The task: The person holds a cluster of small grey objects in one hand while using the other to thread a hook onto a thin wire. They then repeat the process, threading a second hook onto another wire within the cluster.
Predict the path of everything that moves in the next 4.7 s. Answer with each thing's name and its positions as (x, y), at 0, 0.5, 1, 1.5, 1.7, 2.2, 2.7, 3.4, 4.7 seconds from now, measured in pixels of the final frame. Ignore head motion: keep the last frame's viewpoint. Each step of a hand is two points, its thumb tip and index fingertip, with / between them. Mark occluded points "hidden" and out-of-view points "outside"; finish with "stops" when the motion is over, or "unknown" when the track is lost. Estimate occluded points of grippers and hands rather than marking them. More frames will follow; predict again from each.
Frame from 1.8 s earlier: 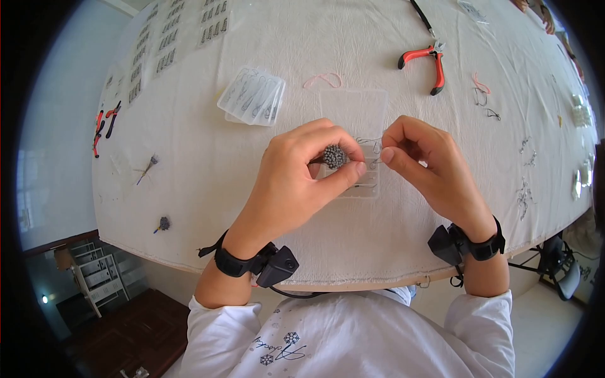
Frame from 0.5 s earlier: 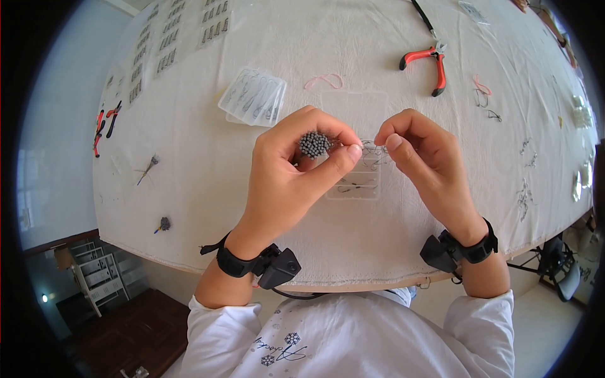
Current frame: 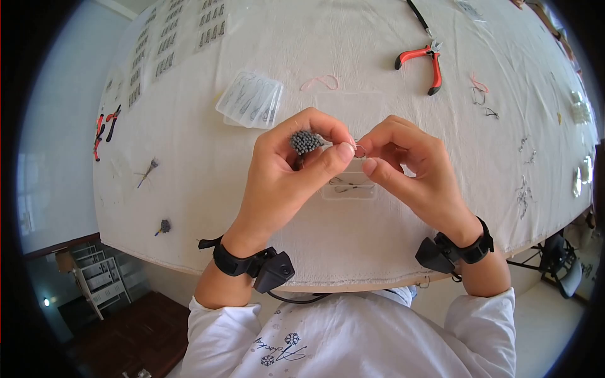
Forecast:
cluster of grey beads on thin wires: (304, 142) (298, 136) (295, 140) (293, 139) (295, 139) (313, 144) (315, 146) (318, 156) (319, 163)
left hand: (348, 150)/(338, 148) (340, 137)/(335, 143) (339, 141)/(335, 147) (338, 142)/(332, 144) (342, 143)/(334, 145) (347, 148)/(339, 147) (354, 150)/(344, 147) (352, 161)/(348, 152) (345, 154)/(347, 148)
right hand: (367, 169)/(362, 154) (365, 170)/(358, 165) (363, 161)/(344, 160) (368, 155)/(360, 155) (374, 150)/(367, 151) (371, 154)/(368, 154) (370, 154)/(366, 155) (375, 149)/(372, 156) (374, 152)/(371, 154)

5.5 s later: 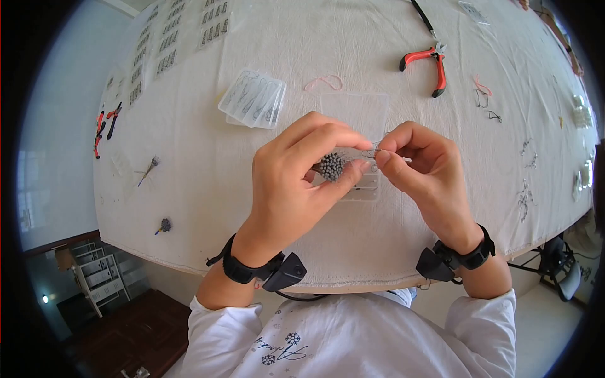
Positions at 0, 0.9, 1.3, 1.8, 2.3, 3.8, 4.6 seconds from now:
cluster of grey beads on thin wires: (330, 166) (319, 150) (328, 151) (316, 145) (318, 150) (329, 151) (332, 152)
left hand: (352, 161)/(356, 147) (363, 160)/(355, 159) (355, 155)/(349, 151) (365, 155)/(355, 142) (362, 157)/(355, 154) (364, 165)/(352, 163) (363, 165)/(355, 164)
right hand: (381, 156)/(382, 157) (374, 164)/(377, 161) (368, 163)/(374, 157) (378, 159)/(382, 158) (372, 164)/(377, 163) (385, 145)/(384, 139) (386, 145)/(378, 144)

